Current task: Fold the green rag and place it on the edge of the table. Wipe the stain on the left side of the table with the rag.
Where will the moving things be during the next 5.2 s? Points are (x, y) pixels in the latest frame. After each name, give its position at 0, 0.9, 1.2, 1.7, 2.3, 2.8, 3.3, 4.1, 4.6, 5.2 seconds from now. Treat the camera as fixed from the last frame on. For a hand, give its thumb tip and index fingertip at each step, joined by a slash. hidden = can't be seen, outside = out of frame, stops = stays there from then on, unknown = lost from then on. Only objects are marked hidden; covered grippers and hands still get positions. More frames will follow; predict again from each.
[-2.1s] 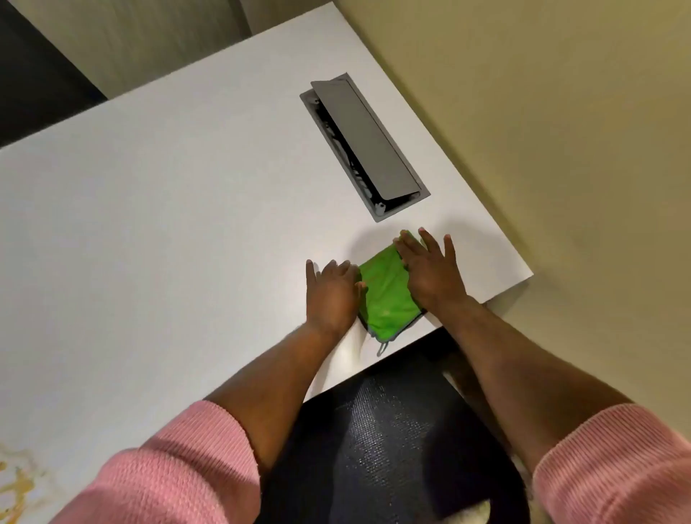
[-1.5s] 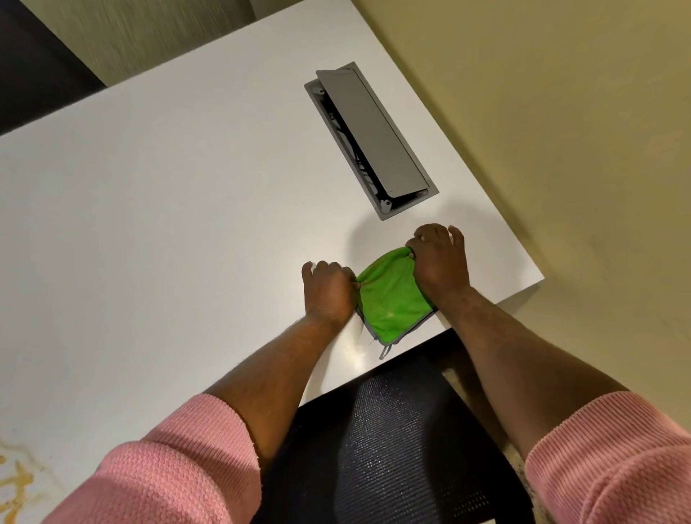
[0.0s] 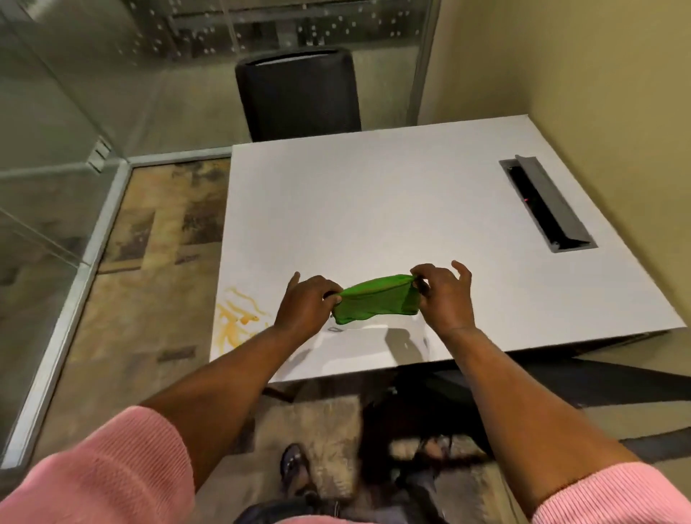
green cleaning rag: (376, 299) (294, 345) (294, 341) (300, 343) (290, 340) (288, 355) (282, 325) (272, 321) (266, 311) (255, 302)
left hand: (332, 296)/(337, 296) (259, 341)/(263, 335) (284, 347)/(279, 332) (316, 333)/(293, 314) (303, 331)/(283, 311) (299, 347)/(274, 328) (293, 316)/(268, 300) (296, 320)/(289, 301) (284, 299)/(273, 281) (277, 288)/(260, 274)
right hand: (421, 297)/(411, 278) (331, 320)/(322, 311) (315, 329)/(307, 313) (337, 313)/(335, 297) (329, 315)/(334, 293) (323, 316)/(328, 294) (323, 317)/(327, 294) (311, 286)/(313, 266) stops

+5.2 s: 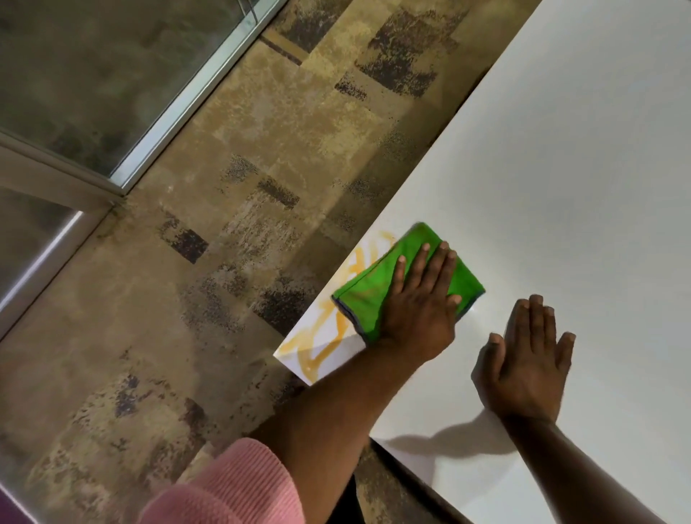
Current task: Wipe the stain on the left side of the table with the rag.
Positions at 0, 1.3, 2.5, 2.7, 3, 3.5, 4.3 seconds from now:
green cleaning rag: (407, 287) (395, 289) (376, 275) (367, 285) (354, 305) (347, 310) (347, 294)
left hand: (454, 298)/(446, 254) (427, 281)/(410, 237) (399, 278)/(391, 230) (389, 285)/(378, 238) (383, 296)/(366, 254) (374, 297)/(357, 258) (364, 271)/(343, 241)
right hand: (503, 339)/(531, 306) (483, 314)/(517, 283) stops

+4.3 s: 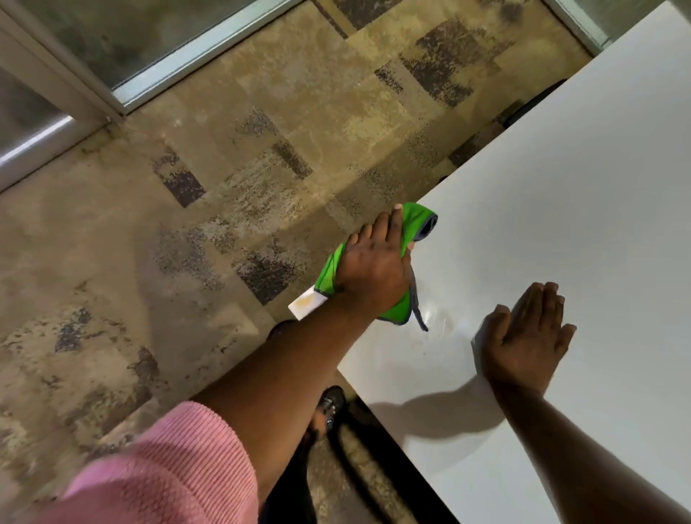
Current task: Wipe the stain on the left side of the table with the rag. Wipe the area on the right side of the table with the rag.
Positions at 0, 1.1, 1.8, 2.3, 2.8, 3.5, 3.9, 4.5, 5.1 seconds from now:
green cleaning rag: (378, 263) (327, 320) (331, 322) (367, 385) (410, 442) (325, 313) (392, 373) (416, 388) (455, 330)
left hand: (403, 243)/(388, 208) (329, 306)/(306, 272) (325, 312)/(293, 291) (369, 364)/(324, 347) (414, 428)/(367, 408) (346, 303)/(331, 269) (432, 384)/(433, 339) (390, 336)/(405, 291) (383, 307)/(400, 260)
right hand: (509, 314)/(545, 291) (509, 314)/(546, 291) (435, 348)/(452, 304) (436, 343)/(452, 301) (446, 346)/(456, 304) (444, 344)/(457, 303) (472, 340)/(489, 303) (427, 377)/(466, 343) (437, 299)/(478, 281)

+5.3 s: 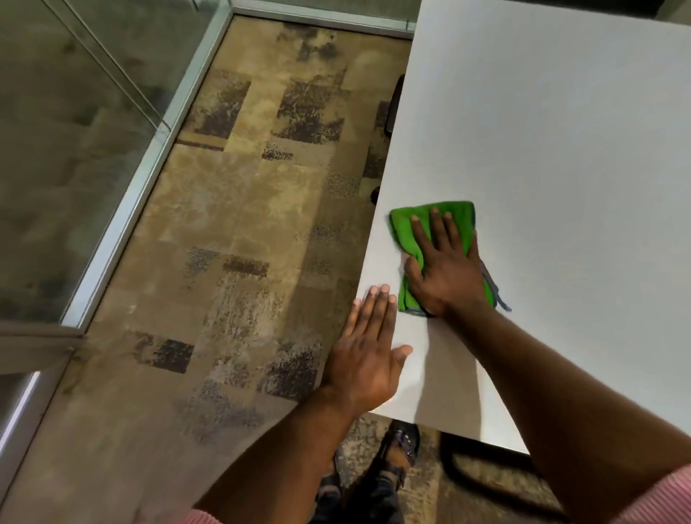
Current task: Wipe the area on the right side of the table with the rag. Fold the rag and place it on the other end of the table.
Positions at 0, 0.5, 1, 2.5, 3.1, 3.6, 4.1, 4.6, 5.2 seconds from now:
green cleaning rag: (442, 257) (408, 251) (410, 271) (491, 323) (439, 399) (442, 395) (459, 409) (671, 435) outside
left hand: (405, 343)/(387, 296) (404, 340)/(382, 292) (404, 339)/(378, 292) (411, 348)/(388, 296) (430, 370)/(432, 349) (415, 359)/(421, 335) (436, 363)/(434, 351) (655, 414)/(658, 367) outside
right hand: (407, 255)/(414, 217) (382, 262)/(367, 227) (388, 280)/(382, 242) (460, 313)/(488, 278) (462, 395)/(470, 359) (482, 372)/(477, 349) (514, 398)/(507, 367) outside unknown

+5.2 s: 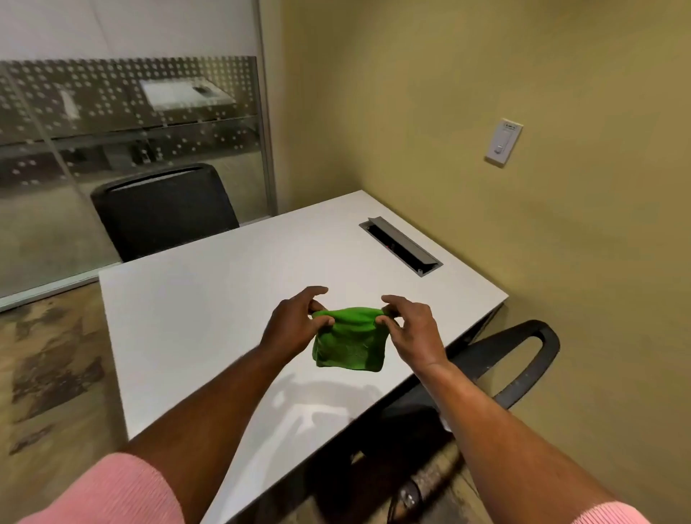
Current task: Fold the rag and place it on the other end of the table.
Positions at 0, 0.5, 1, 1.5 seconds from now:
green cleaning rag: (351, 338) (421, 302) (442, 297) (444, 303)
left hand: (334, 320)/(331, 292) (408, 290)/(407, 274) (434, 278)/(435, 270) (442, 293)/(439, 282)
right hand: (381, 316)/(383, 298) (442, 291)/(442, 280) (463, 291)/(466, 284) (462, 301)/(462, 287)

